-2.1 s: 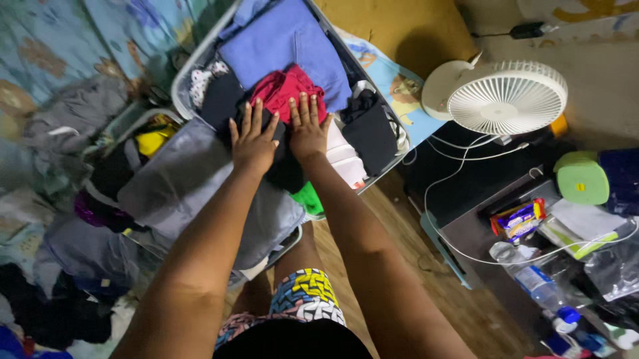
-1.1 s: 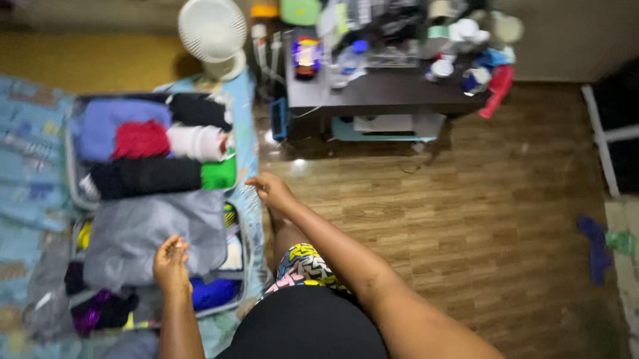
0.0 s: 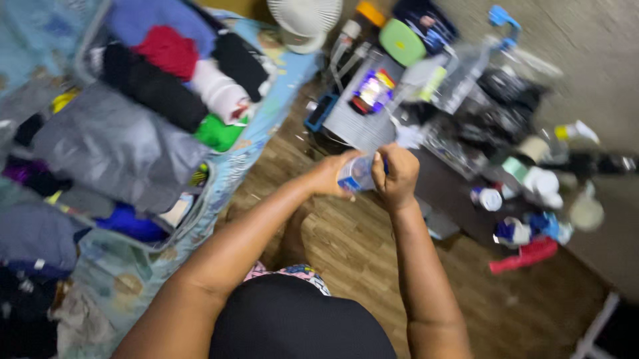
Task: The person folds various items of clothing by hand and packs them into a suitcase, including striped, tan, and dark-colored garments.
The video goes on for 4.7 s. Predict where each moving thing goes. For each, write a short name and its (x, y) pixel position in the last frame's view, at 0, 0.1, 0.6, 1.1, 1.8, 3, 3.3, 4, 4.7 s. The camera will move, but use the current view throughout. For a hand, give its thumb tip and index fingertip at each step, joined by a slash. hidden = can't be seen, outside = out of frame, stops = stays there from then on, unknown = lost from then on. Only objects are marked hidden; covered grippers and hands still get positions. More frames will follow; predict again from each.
clear plastic water bottle with blue label: (357, 175) (349, 168) (255, 113) (243, 85) (175, 118) stops
blue and white boxy device with cord: (512, 232) (512, 232) (512, 232) (512, 232) (512, 232) (536, 198) (556, 181) (552, 194) (416, 117)
left hand: (352, 198)/(362, 150) (346, 195)/(348, 158) (253, 117)/(262, 104) (223, 107)/(229, 77) (238, 131)/(247, 120) (421, 206)/(430, 209) (446, 191)/(453, 192) (460, 174)/(470, 173) (362, 135)/(367, 130)
right hand: (373, 154)/(376, 155) (370, 149)/(373, 154) (296, 124)/(291, 120) (270, 112)/(265, 84) (259, 127)/(268, 104) (512, 199)/(536, 204) (538, 174)/(568, 185) (545, 195)/(568, 199) (411, 131)/(433, 107)

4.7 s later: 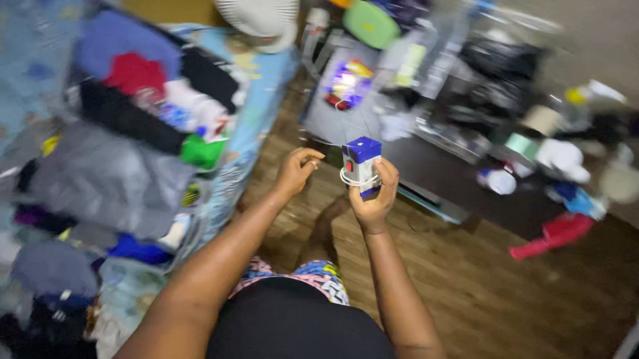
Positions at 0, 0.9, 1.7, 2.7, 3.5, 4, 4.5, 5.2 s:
blue and white boxy device with cord: (361, 165) (179, 119) (168, 153) stops
red wide-tooth comb: (555, 234) (555, 234) (555, 234) (555, 234) (555, 234) (513, 207) (429, 155) (170, 168)
left hand: (315, 162)/(321, 157) (183, 141)/(172, 115) (163, 160)/(158, 141) (297, 222)/(306, 215) (412, 232)/(418, 228) (439, 239)/(445, 235) (396, 211)/(389, 183) (156, 191)/(153, 186)
right hand: (355, 181)/(376, 162) (199, 131)/(188, 111) (217, 156)/(204, 136) (390, 240)/(400, 229) (457, 216)/(468, 216) (464, 217)/(468, 216) (419, 201)/(427, 195) (206, 195)/(189, 172)

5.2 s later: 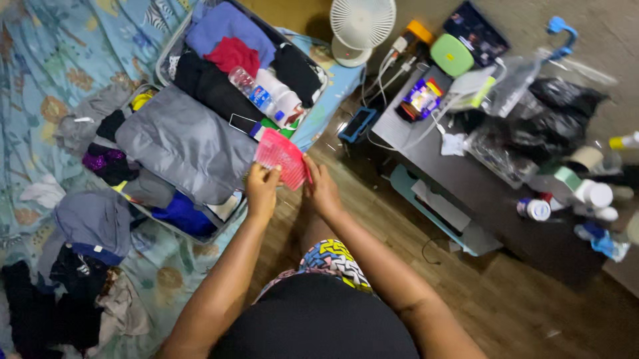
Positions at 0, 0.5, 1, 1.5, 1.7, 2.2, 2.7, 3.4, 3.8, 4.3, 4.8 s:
red wide-tooth comb: (281, 158) (326, 71) (357, 51) (330, 63) (274, 20) stops
black leggings: (26, 314) (26, 314) (26, 314) (26, 314) (26, 314) (26, 314) (26, 314) (26, 314) (26, 314) outside outside
small plain black garment: (76, 324) (76, 324) (76, 324) (76, 324) (76, 324) (76, 324) (76, 324) (76, 324) (89, 313) (105, 264) (105, 264)
black shorts with white drawstring: (78, 272) (78, 272) (78, 272) (78, 272) (78, 272) (78, 272) (78, 272) (108, 291) (83, 254) stops
left hand: (279, 167)/(275, 163) (315, 149)/(308, 134) (326, 130)/(319, 118) (251, 182)/(240, 173) (229, 216)/(219, 211) (163, 295)/(156, 291) (164, 302)/(160, 297) outside (89, 329)/(103, 318) outside outside/(105, 345)
right hand: (309, 183)/(307, 159) (344, 110)/(337, 90) (374, 78)/(373, 52) (339, 96)/(343, 69) (290, 140)/(284, 116) (213, 253)/(198, 245) (202, 262)/(197, 253) (64, 294)/(69, 285) (69, 291)/(73, 281) (84, 280)/(86, 261) outside

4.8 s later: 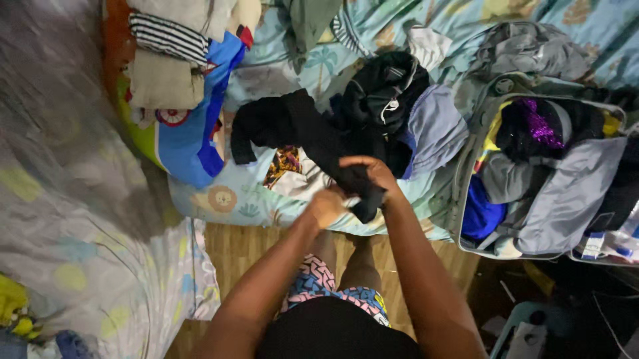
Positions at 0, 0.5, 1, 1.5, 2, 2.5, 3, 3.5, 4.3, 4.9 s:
black leggings: (315, 140) (359, 185) (510, 325) outside outside outside outside outside outside outside
left hand: (341, 200)/(352, 195) (389, 241)/(402, 231) (508, 304)/(524, 316) outside outside outside outside outside outside outside
right hand: (362, 176)/(346, 166) (437, 228)/(421, 211) outside outside outside outside outside outside outside outside

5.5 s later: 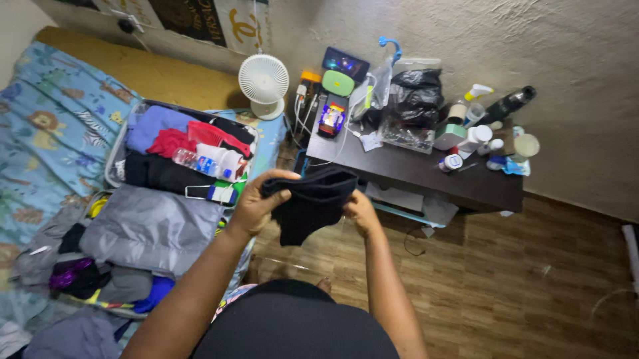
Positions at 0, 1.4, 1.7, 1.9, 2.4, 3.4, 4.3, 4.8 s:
black leggings: (310, 199) (327, 206) (324, 231) (327, 237) (324, 206) (330, 211) (329, 204) (322, 199)
left hand: (291, 194)/(294, 179) (329, 185)/(335, 175) (336, 226)/(343, 226) (322, 231)/(334, 237) (289, 188)/(310, 187) (298, 202)/(298, 204) (286, 187)/(287, 188) (283, 181)/(288, 174)
right hand: (340, 203)/(338, 194) (389, 205)/(389, 206) (385, 199)/(384, 199) (381, 197)/(380, 199) (373, 198)/(364, 193) (355, 200)/(352, 193) (356, 205)/(360, 187) (372, 193)/(367, 193)

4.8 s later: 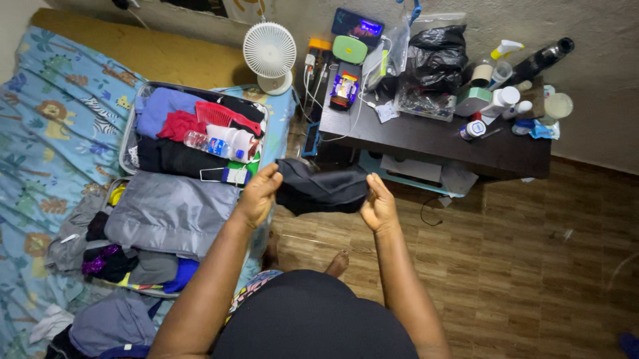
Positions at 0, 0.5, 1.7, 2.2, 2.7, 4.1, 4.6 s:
black leggings: (321, 187) (324, 175) (354, 181) (331, 202) (335, 198) (368, 190) (380, 184)
left hand: (277, 174)/(282, 165) (269, 155)/(272, 152) (321, 177)/(311, 141) (332, 178)/(334, 161) (288, 201)/(289, 198) (271, 204)/(283, 202) (264, 187)/(295, 183)
right hand: (375, 175)/(370, 176) (382, 174)/(398, 148) (414, 178)/(416, 169) (335, 198)/(334, 171) (338, 177)/(336, 167) (436, 161)/(425, 155) (443, 159)/(433, 146)

